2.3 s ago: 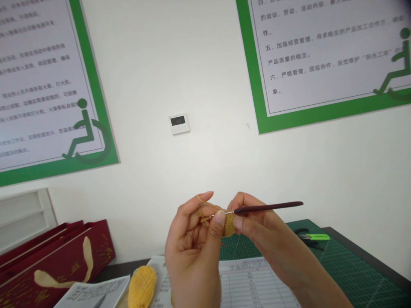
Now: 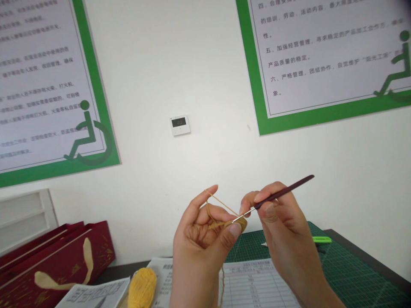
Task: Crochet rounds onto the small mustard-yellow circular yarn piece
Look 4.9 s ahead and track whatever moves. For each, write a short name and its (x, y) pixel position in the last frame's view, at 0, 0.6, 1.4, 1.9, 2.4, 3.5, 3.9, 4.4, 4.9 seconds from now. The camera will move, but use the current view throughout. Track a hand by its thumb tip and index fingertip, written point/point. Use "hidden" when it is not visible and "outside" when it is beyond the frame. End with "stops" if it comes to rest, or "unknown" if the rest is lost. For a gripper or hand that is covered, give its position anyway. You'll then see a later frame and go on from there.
crochet hook with maroon handle: (271, 198) (302, 212) (269, 246) (284, 201) (261, 207) (267, 205) (279, 199) (308, 219) (286, 240)
small mustard-yellow crocheted circle: (240, 225) (238, 226) (237, 226) (236, 224) (238, 229) (238, 229) (238, 227) (236, 225) (232, 232)
left hand: (242, 218)/(216, 187) (241, 219)/(217, 189) (240, 220)/(214, 188) (235, 216)/(201, 180) (237, 218)/(206, 183) (238, 220)/(212, 186) stops
right hand: (264, 199)/(260, 204) (271, 213)/(270, 217) (244, 228)/(247, 235) (270, 199)/(263, 206) (245, 203)/(251, 216) (259, 206)/(253, 208) (271, 197)/(264, 203) (273, 218)/(269, 217) (256, 232)/(254, 226)

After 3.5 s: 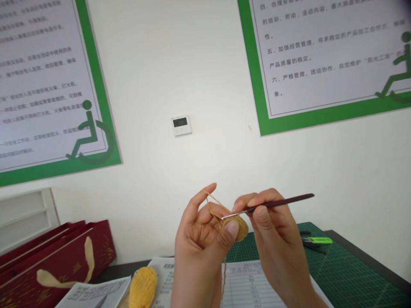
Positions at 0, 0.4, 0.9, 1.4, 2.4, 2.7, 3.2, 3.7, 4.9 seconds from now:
crochet hook with maroon handle: (268, 204) (280, 199) (309, 218) (287, 239) (265, 200) (257, 208) (282, 228) (259, 203) (292, 253)
small mustard-yellow crocheted circle: (240, 228) (240, 226) (238, 224) (234, 231) (234, 229) (234, 229) (240, 239) (237, 230) (237, 229)
left hand: (240, 219)/(214, 186) (240, 215)/(215, 186) (240, 214)/(214, 186) (241, 223)/(215, 187) (233, 218)/(202, 180) (234, 217)/(203, 181) (240, 230)/(218, 188) (237, 220)/(214, 185) (238, 220)/(213, 186)
right hand: (261, 205)/(255, 208) (272, 197)/(266, 202) (274, 218)/(271, 217) (257, 231)/(256, 225) (260, 195)/(254, 210) (246, 203)/(249, 216) (266, 226)/(267, 224) (256, 201)/(250, 209) (256, 238)/(253, 237)

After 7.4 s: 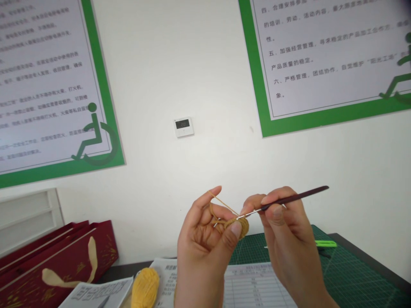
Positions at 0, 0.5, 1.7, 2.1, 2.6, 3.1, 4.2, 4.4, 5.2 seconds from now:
crochet hook with maroon handle: (281, 202) (302, 216) (281, 200) (269, 219) (287, 209) (265, 207) (295, 209) (297, 214) (300, 248)
small mustard-yellow crocheted circle: (241, 227) (240, 226) (241, 230) (239, 229) (241, 240) (240, 229) stops
left hand: (243, 219)/(221, 189) (242, 219)/(218, 189) (240, 217)/(212, 185) (239, 217)/(212, 185) (240, 227)/(230, 191) (239, 218)/(219, 188) (238, 221)/(220, 192) (239, 221)/(220, 193) (243, 222)/(220, 191)
right hand: (274, 202)/(268, 205) (272, 215)/(270, 215) (272, 198)/(265, 211) (249, 217)/(255, 222) (282, 207)/(276, 216) (256, 204)/(251, 210) (274, 210)/(271, 211) (272, 214)/(269, 214) (262, 236)/(265, 229)

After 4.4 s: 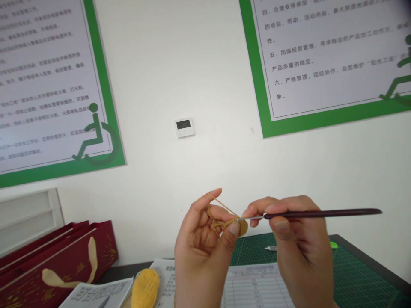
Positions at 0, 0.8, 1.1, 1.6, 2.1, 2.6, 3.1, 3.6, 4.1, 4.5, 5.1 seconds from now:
crochet hook with maroon handle: (299, 215) (302, 249) (292, 236) (294, 248) (270, 252) (276, 202) (267, 255) (292, 218) (272, 210) (284, 203) (300, 248)
small mustard-yellow crocheted circle: (240, 228) (243, 229) (242, 235) (240, 229) (237, 235) (240, 231) (242, 238) (239, 242) (241, 231) (241, 231) (241, 235)
left hand: (240, 222)/(222, 194) (244, 222)/(221, 191) (242, 223)/(220, 189) (238, 218)/(208, 185) (242, 225)/(218, 189) (239, 220)/(213, 185) (246, 227)/(226, 190) (235, 228)/(226, 190) (241, 220)/(221, 189) (242, 220)/(222, 191) (244, 225)/(223, 190)
right hand: (274, 214)/(271, 214) (264, 236)/(267, 230) (255, 231)/(260, 231) (258, 234)/(259, 229) (248, 234)/(247, 240) (268, 198)/(263, 216) (253, 232)/(248, 245) (285, 220)/(277, 221) (261, 209)/(255, 211) (276, 203)/(270, 208) (262, 242)/(267, 235)

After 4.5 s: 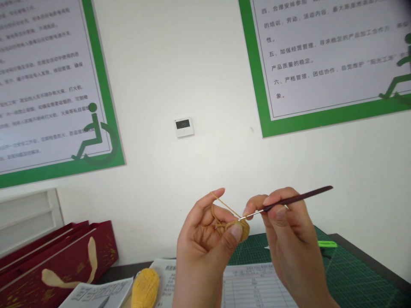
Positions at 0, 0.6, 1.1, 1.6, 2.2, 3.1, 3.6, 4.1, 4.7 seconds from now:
crochet hook with maroon handle: (284, 202) (300, 247) (270, 250) (287, 205) (273, 247) (270, 209) (266, 217) (261, 218) (241, 211)
small mustard-yellow crocheted circle: (241, 230) (242, 234) (237, 226) (238, 230) (240, 230) (241, 232) (238, 230) (233, 231) (223, 229)
left hand: (243, 220)/(222, 190) (244, 224)/(223, 190) (241, 217)/(213, 186) (241, 219)/(218, 187) (242, 221)/(222, 189) (242, 221)/(220, 187) (237, 218)/(217, 188) (225, 214)/(213, 194) (221, 210)/(204, 195)
right hand: (277, 202)/(270, 207) (262, 241)/(268, 234) (250, 233)/(246, 236) (274, 203)/(266, 212) (250, 229)/(250, 237) (256, 206)/(254, 213) (243, 215)/(246, 217) (237, 215)/(241, 218) (229, 232)/(230, 227)

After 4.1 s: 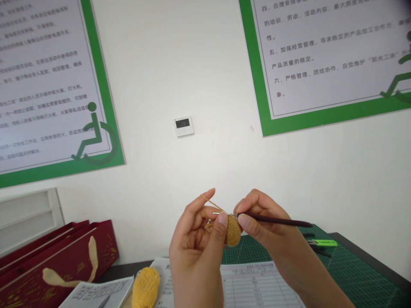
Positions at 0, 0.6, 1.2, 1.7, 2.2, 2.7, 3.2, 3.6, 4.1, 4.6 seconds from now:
crochet hook with maroon handle: (260, 217) (240, 210) (241, 210) (242, 211) (244, 213) (247, 215) (248, 215) (249, 216) (251, 217) (255, 206)
small mustard-yellow crocheted circle: (232, 230) (222, 229) (223, 229) (224, 229) (226, 231) (227, 230) (228, 231) (228, 232) (230, 233) (237, 229)
left hand: (224, 213)/(212, 194) (219, 209)/(202, 195) (219, 209)/(202, 195) (221, 210)/(202, 196) (223, 210)/(205, 196) (224, 212)/(208, 197) (225, 213)/(210, 198) (225, 212)/(211, 198) (228, 213)/(212, 198) (240, 221)/(218, 192)
right hand: (236, 214)/(240, 218) (227, 232)/(229, 227) (228, 232)/(234, 234) (228, 229)/(232, 228) (229, 224)/(232, 228) (230, 225)/(233, 230) (231, 224)/(236, 231) (231, 222)/(233, 230) (230, 222)/(236, 229) (243, 202)/(241, 211)

